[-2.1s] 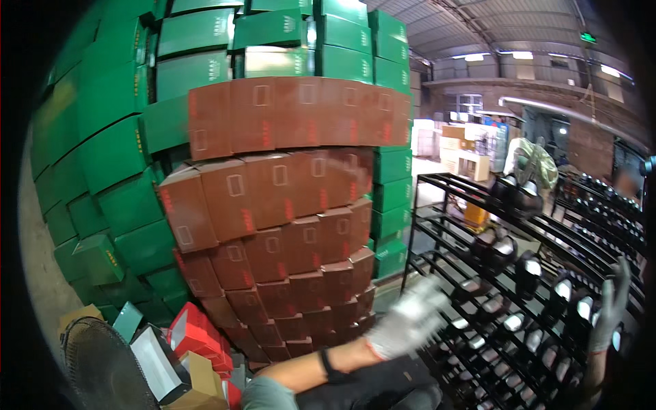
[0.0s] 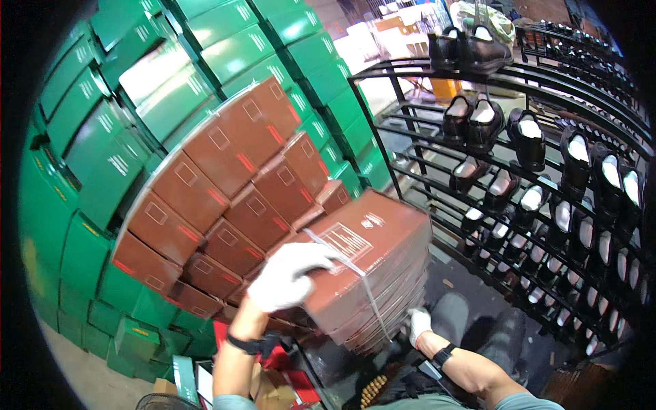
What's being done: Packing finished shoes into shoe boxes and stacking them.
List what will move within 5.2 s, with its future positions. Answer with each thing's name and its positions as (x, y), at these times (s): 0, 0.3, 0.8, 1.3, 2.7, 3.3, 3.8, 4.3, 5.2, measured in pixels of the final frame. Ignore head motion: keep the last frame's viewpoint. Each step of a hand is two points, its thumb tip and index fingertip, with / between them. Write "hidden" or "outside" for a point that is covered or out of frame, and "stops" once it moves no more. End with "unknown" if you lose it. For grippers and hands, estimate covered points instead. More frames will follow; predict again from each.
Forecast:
stack of nested brown box bases: (367, 269) (390, 279) (392, 286) (394, 289) (407, 280) stops
white plastic strap: (363, 277) (390, 252) (410, 242) (424, 233) outside hidden hidden hidden hidden
brown shoe box base: hidden hidden hidden hidden (481, 251) (522, 368) (536, 382) (545, 327) hidden
tan wrapping paper sheet: hidden hidden hidden hidden hidden hidden hidden (561, 392) (526, 320)
black leather shoe: (484, 51) (484, 51) (484, 51) (484, 51) (484, 51) (484, 51) (484, 51) (484, 51) (479, 73)
left hand: (323, 278)/(330, 264) (373, 291)/(376, 273) (389, 289)/(388, 271) (387, 295)/(386, 275) (484, 265)/(465, 270) outside outside (540, 363)/(539, 363) (499, 346)/(504, 333)
right hand: (410, 310)/(408, 308) (388, 283)/(403, 264) (423, 244)/(430, 244) (439, 230)/(443, 234) outside outside unknown

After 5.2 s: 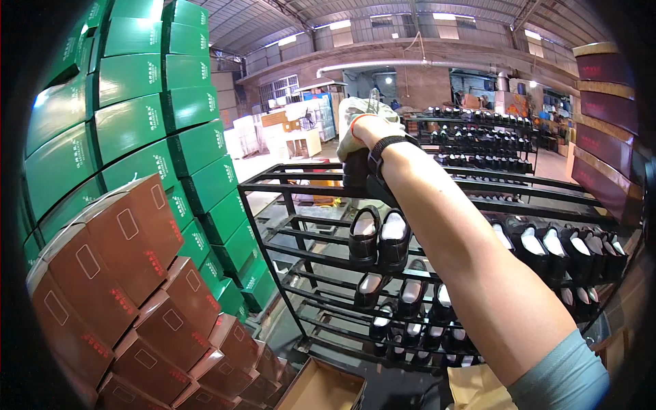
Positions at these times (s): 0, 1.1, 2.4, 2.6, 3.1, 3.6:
tan wrapping paper sheet: (477, 389) outside outside (473, 403) outside outside
black leather shoe: (356, 169) (410, 265) outside outside hidden hidden
black leather shoe: (381, 184) (537, 203) (564, 384) (565, 386) (541, 387) outside
left hand: outside/(457, 407) (390, 344)/(422, 344) (429, 408)/outside (476, 409)/outside outside outside
right hand: (338, 149)/(348, 132) (551, 214)/(546, 211) (581, 397)/(589, 371) (582, 401)/(588, 373) (573, 401)/(580, 353) (503, 397)/(502, 395)

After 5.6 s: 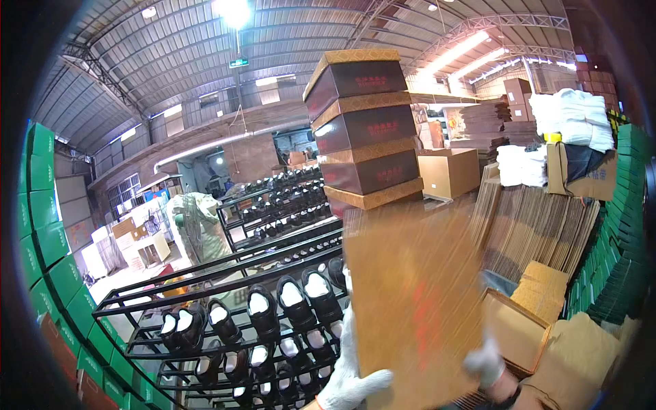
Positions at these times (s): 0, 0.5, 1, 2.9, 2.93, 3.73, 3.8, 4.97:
brown shoe box base: (384, 215) (387, 29) (349, 42) hidden hidden hidden hidden hidden
gold patterned box lid: (418, 307) outside (343, 28) hidden hidden hidden hidden hidden
brown shoe box base: hidden hidden hidden hidden hidden hidden (352, 391) outside
black leather shoe: (418, 259) (418, 259) (418, 259) (421, 258) (418, 258) outside outside hidden
black leather shoe: (435, 249) (435, 249) (435, 249) (440, 251) (439, 257) (432, 377) (430, 383) outside
left hand: (389, 355)/(364, 307) (344, 27)/(330, 7) (349, 70)/(342, 68) outside outside outside outside outside
right hand: (474, 341)/(466, 322) (414, 28)/(424, 8) (388, 76)/(382, 62) (412, 252)/(425, 235) (410, 246)/(424, 229) (426, 408)/(433, 395) (427, 409)/(431, 388) (547, 331)/(534, 328)

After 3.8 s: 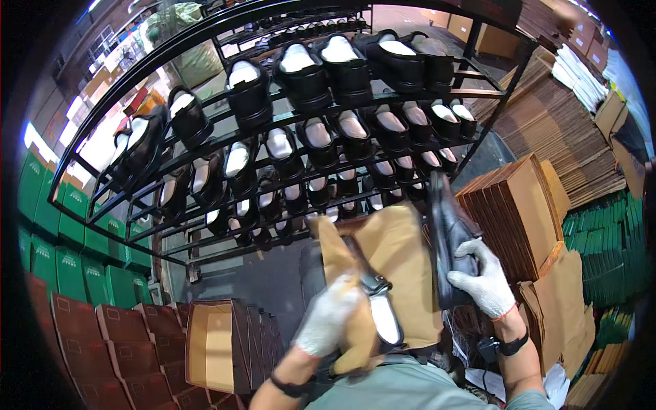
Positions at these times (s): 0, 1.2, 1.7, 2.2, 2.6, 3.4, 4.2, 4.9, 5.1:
brown shoe box base: (354, 225) (384, 286) (386, 225) (310, 303) (310, 303) hidden hidden hidden hidden
tan wrapping paper sheet: (384, 272) (367, 297) hidden hidden hidden hidden hidden hidden hidden
black leather shoe: (451, 238) (406, 280) hidden hidden hidden hidden hidden hidden hidden
gold patterned box lid: (533, 210) (539, 207) (391, 298) (366, 287) stops
brown shoe box base: hidden hidden hidden hidden hidden (392, 286) (375, 288) (361, 289) (369, 284)
tan wrapping paper sheet: hidden hidden hidden (568, 293) (569, 296) (540, 299) (360, 269) (341, 285) (364, 288)
black leather shoe: (433, 58) (433, 58) (433, 58) (433, 58) (433, 58) (433, 58) (433, 79) (414, 200) (423, 287)
left hand: (357, 292)/(362, 282) (358, 323)/(337, 289) (347, 250)/(351, 225) (255, 297)/(241, 278) (233, 339)/(224, 328) (342, 308)/(368, 284) (307, 293)/(310, 286) (423, 302)/(379, 265) (451, 361)/(446, 317)
right hand: (454, 279)/(461, 249) (572, 245)/(559, 231) (427, 265)/(430, 216) (465, 282)/(467, 263) (538, 308)/(539, 309) (550, 244)/(546, 239) (400, 65)/(413, 70) (502, 235)/(474, 168) (445, 258)/(418, 246)

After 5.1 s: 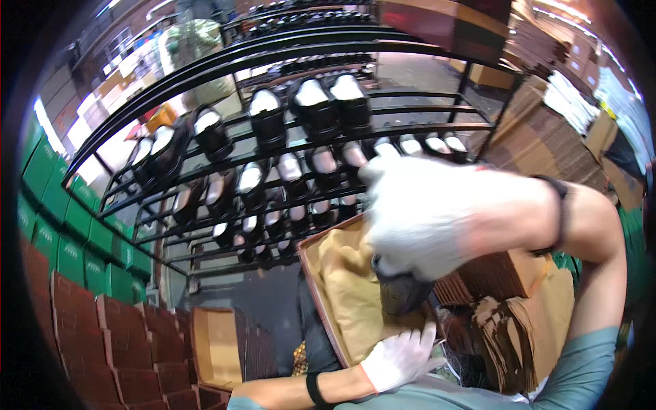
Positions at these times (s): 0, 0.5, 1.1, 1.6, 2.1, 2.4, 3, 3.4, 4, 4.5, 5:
brown shoe box base: hidden hidden hidden hidden hidden hidden (365, 72) (403, 49) stops
gold patterned box lid: (357, 306) (357, 306) hidden hidden hidden hidden (373, 43) (406, 12) stops
brown shoe box base: (359, 297) (350, 297) (326, 302) hidden hidden hidden (389, 7) outside stops
tan wrapping paper sheet: (354, 292) (361, 327) hidden hidden hidden hidden hidden hidden hidden hidden hidden
black leather shoe: (402, 282) (375, 287) hidden hidden hidden hidden hidden hidden hidden hidden hidden
gold patterned box lid: hidden (504, 232) (380, 295) (393, 289) (400, 289) (402, 284) outside hidden hidden hidden hidden
brown shoe box base: hidden hidden hidden hidden hidden hidden hidden hidden (208, 307) (381, 297) (374, 299)
tan wrapping paper sheet: hidden hidden hidden hidden (558, 311) (558, 311) hidden hidden (543, 305) (514, 287) (371, 296)
black leather shoe: (315, 108) (315, 108) (315, 108) (315, 108) (315, 108) (315, 108) (315, 108) (315, 108) (315, 108) (315, 108) (304, 119)
black leather shoe: (351, 100) (351, 100) (351, 100) (351, 100) (351, 100) (351, 100) (351, 100) (351, 100) (351, 100) (351, 100) (333, 121)
left hand: (438, 364)/(430, 324) (354, 277)/(343, 242) (370, 344)/(321, 299) (358, 258)/(344, 233) (365, 247)/(354, 229) (355, 267)/(344, 243) outside (284, 133)/(274, 94) (235, 346)/(226, 340) (375, 330)/(378, 288) (325, 294)/(327, 295)
right hand: (418, 257)/(396, 249) (502, 281)/(505, 251) (423, 319)/(428, 281) (422, 252)/(420, 216) (438, 245)/(435, 218) (453, 298)/(437, 246) outside (536, 173)/(531, 156) (530, 317)/(528, 320) (494, 265)/(487, 270) (289, 109)/(311, 100)

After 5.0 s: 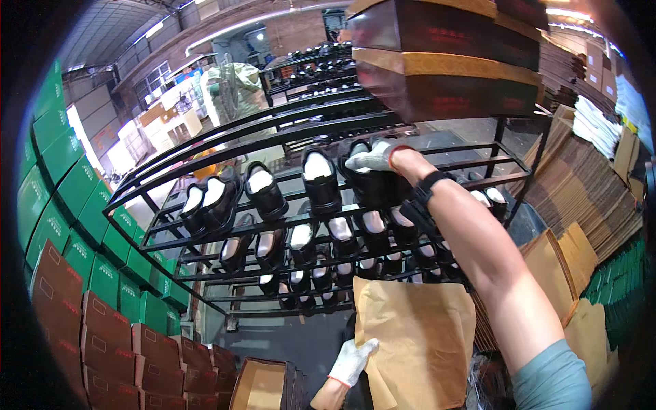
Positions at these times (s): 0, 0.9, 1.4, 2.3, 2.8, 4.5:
brown shoe box base: (422, 348) (411, 350) (417, 348) (387, 352) hidden hidden
tan wrapping paper sheet: (418, 343) (407, 347) (408, 386) hidden hidden hidden
black leather shoe: (392, 176) (461, 283) (435, 340) hidden hidden hidden
gold patterned box lid: (544, 276) (544, 276) (544, 276) (431, 356) (432, 356) hidden
tan wrapping paper sheet: hidden hidden (571, 349) (571, 349) (571, 349) (582, 333)
left hand: (375, 342)/(376, 342) (441, 354)/(422, 339) (423, 343)/(412, 311) (410, 396)/(385, 362) (408, 320)/(404, 298) (368, 367)/(381, 361)
right hand: (350, 166)/(369, 154) (481, 319)/(485, 267) (473, 301)/(471, 277) (450, 382)/(471, 345) (457, 325)/(468, 287) (574, 332)/(575, 330)

